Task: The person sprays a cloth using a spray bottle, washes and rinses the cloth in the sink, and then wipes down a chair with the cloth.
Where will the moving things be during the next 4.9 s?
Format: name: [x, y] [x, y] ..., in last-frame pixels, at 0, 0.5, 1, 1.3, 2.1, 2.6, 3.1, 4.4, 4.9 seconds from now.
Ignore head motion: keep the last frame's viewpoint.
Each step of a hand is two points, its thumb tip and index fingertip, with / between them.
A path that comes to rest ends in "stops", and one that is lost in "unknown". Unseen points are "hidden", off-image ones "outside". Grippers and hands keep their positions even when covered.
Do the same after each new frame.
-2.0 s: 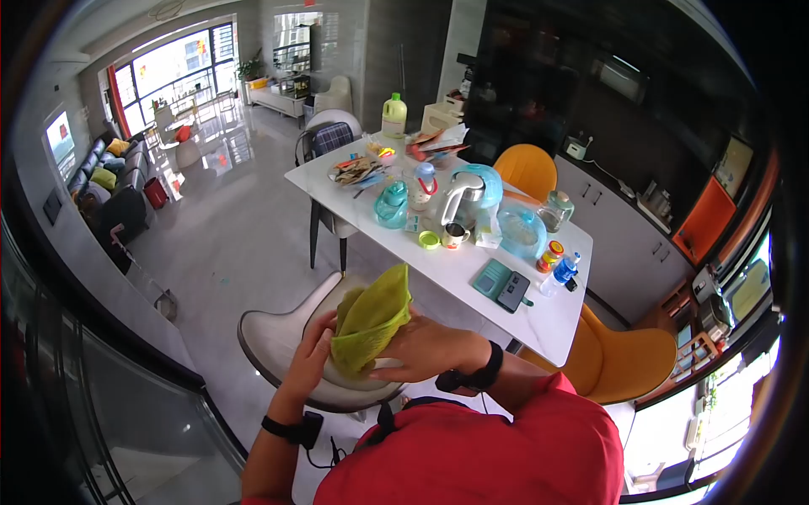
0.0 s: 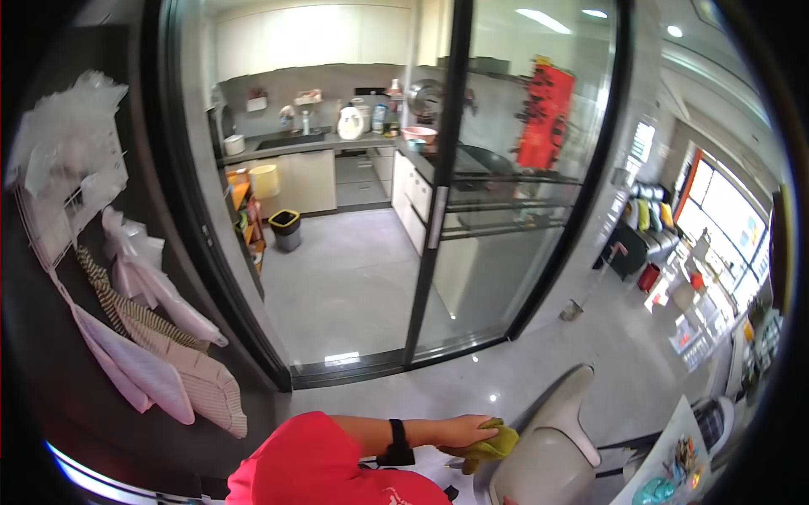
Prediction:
green cloth: [492, 444] [296, 401] [281, 387] [321, 317] [327, 217] [342, 187] [332, 157] [319, 127] [315, 139]
left hand: [499, 432]/[499, 434] [295, 384]/[305, 388] [270, 371]/[278, 374] [307, 303]/[315, 305] [317, 204]/[330, 208] [332, 190]/[336, 196] [314, 159]/[314, 160] [305, 133]/[306, 133] [303, 141]/[303, 140]
right hand: outside/[507, 504] [364, 429]/[365, 409] [343, 369]/[336, 353] [411, 330]/[405, 316] [347, 212]/[345, 202] [353, 177]/[348, 179] [345, 150]/[344, 154] [332, 130]/[333, 130] [327, 134]/[328, 135]

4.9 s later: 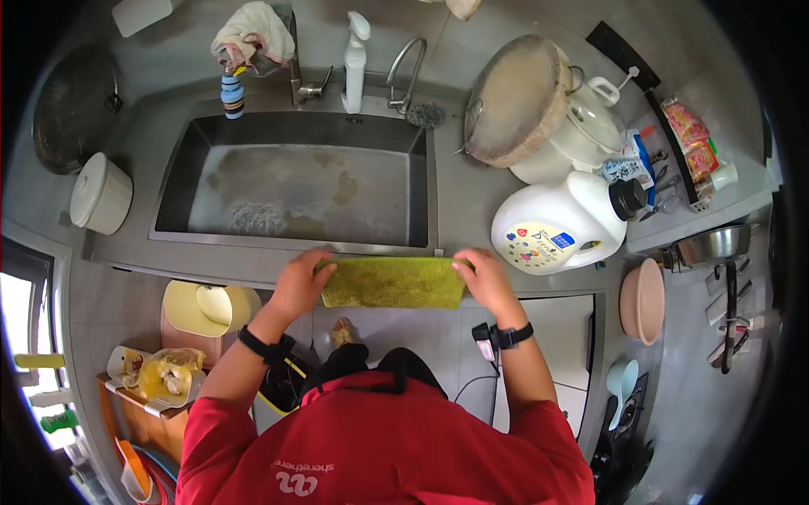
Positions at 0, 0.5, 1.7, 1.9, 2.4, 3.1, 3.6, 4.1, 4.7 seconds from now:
green cloth: [393, 282] [396, 275] [391, 269] [385, 271] [373, 277] [372, 278] [381, 277] stops
white spray bottle: [355, 66] [355, 66] [351, 69] [353, 105] [457, 286] [467, 328] [492, 334] [466, 330] [472, 328]
left hand: [331, 273]/[329, 258] [375, 288]/[377, 259] [368, 267]/[374, 245] [364, 265]/[371, 243] [327, 266]/[325, 245] stops
right hand: [455, 265]/[458, 258] [421, 138]/[438, 124] [342, 67]/[355, 49] [348, 122]/[352, 94] [439, 270]/[425, 244] [438, 297]/[434, 289] [471, 310]/[465, 298] [439, 317]/[435, 304] [440, 315]/[433, 295]

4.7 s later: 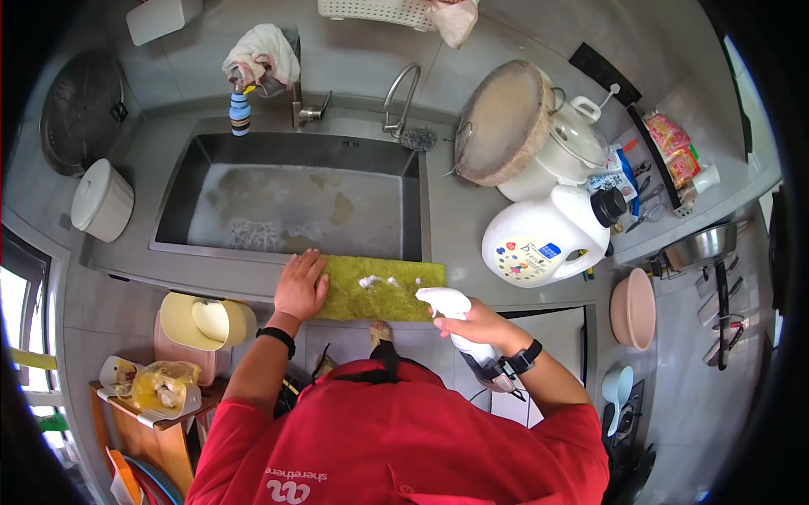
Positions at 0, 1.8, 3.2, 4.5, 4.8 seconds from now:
white spray bottle: [466, 336] [469, 351] [475, 346] [459, 330] [436, 330]
right hand: [436, 323]/[428, 305] [444, 333]/[438, 313] [452, 321]/[448, 308] [428, 309]/[420, 290] [404, 309]/[397, 291]

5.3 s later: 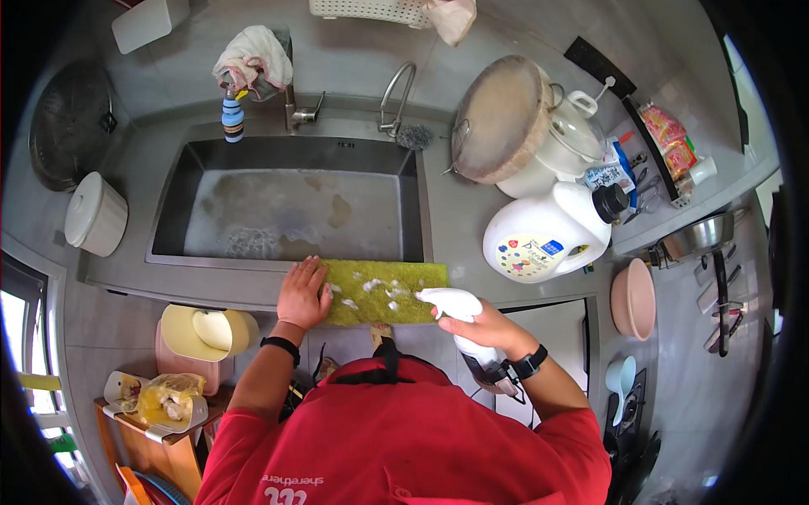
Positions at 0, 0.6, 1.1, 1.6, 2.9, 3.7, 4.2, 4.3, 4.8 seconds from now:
white spray bottle: [470, 336] [480, 351] [448, 344] [471, 344] [485, 351] [498, 226] [483, 204] stops
left hand: [326, 287]/[324, 267] [325, 290]/[325, 268] [325, 287]/[323, 267] [325, 286]/[323, 267] [325, 287]/[326, 266] [325, 287]/[325, 267] [329, 287]/[326, 265] [329, 287]/[327, 267] [347, 303]/[345, 274]
right hand: [443, 321]/[434, 297] [454, 345]/[448, 321] [420, 340]/[411, 316] [441, 327]/[436, 306] [458, 337]/[452, 322] [494, 217]/[506, 193] [477, 208]/[498, 187] [470, 238]/[494, 218] [409, 264]/[414, 248]

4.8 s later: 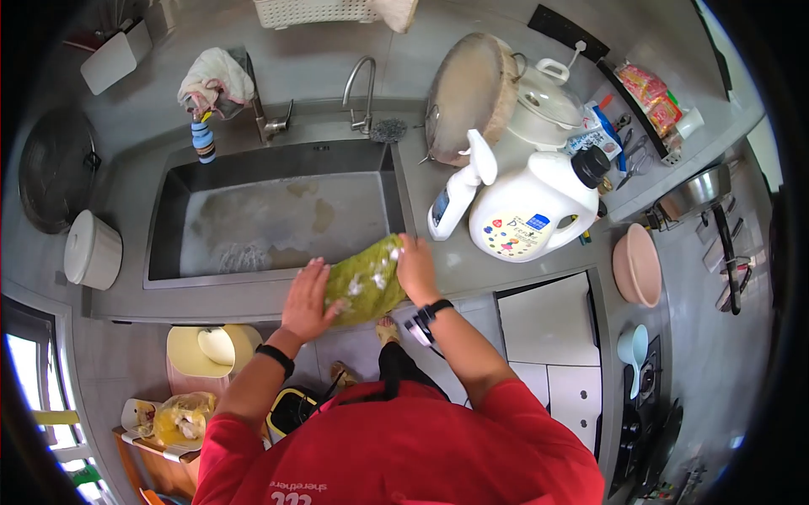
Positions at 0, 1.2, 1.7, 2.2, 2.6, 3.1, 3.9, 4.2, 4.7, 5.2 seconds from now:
green cloth: [363, 284] [340, 295] [347, 287] [348, 277] [343, 291] [339, 270] [323, 279] [319, 283] [314, 221] [308, 304]
left hand: [336, 304]/[330, 275] [350, 313]/[314, 268] [353, 317]/[316, 269] [349, 317]/[321, 270] [349, 319]/[321, 272] [355, 312]/[313, 264] [337, 299]/[296, 266] [337, 298]/[294, 265] [295, 294]/[291, 277] [304, 325]/[283, 308]
right hand: [394, 257]/[397, 241] [323, 249]/[331, 254] [323, 234]/[331, 235] [319, 231]/[325, 235] [316, 274]/[323, 280] [334, 250]/[339, 237] [304, 245]/[314, 240] [314, 290]/[320, 279] [307, 212]/[319, 200] [313, 301]/[306, 275]

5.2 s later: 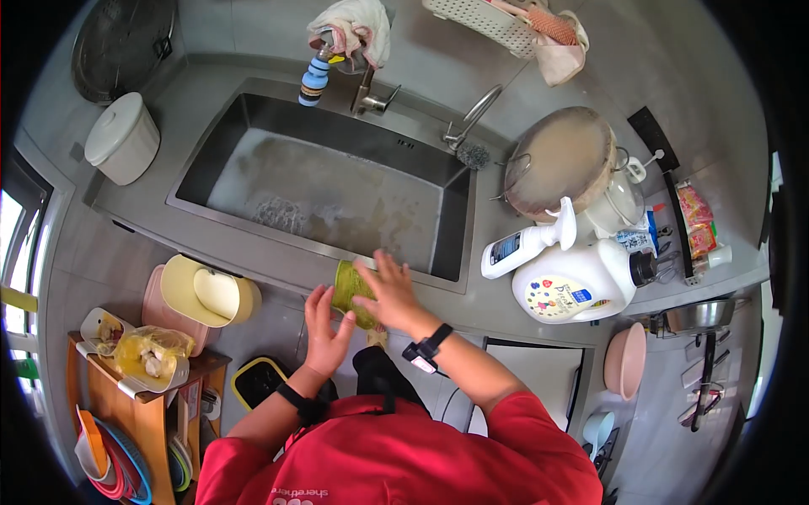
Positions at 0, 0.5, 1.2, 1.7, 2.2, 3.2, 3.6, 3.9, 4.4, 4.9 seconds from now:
green cloth: [354, 293] [387, 276] [372, 289] [376, 298] [389, 273] [363, 281] [360, 266] [358, 262] [395, 242] [427, 246]
left hand: [344, 313]/[328, 288] [372, 310]/[357, 275] [385, 305]/[365, 266] [376, 309]/[358, 271] [374, 300]/[353, 266] [367, 311]/[347, 266] [364, 300]/[351, 264] [364, 301]/[354, 264] [382, 258]/[367, 221] [398, 202]/[445, 216]
right hand: [360, 293]/[364, 264] [399, 225]/[405, 221] [368, 287]/[373, 282] [355, 303]/[365, 304] [404, 237]/[409, 235] [365, 242]/[373, 248] [359, 227]/[368, 235] [349, 255]/[358, 260] [395, 202]/[385, 216] [414, 205]/[424, 191]

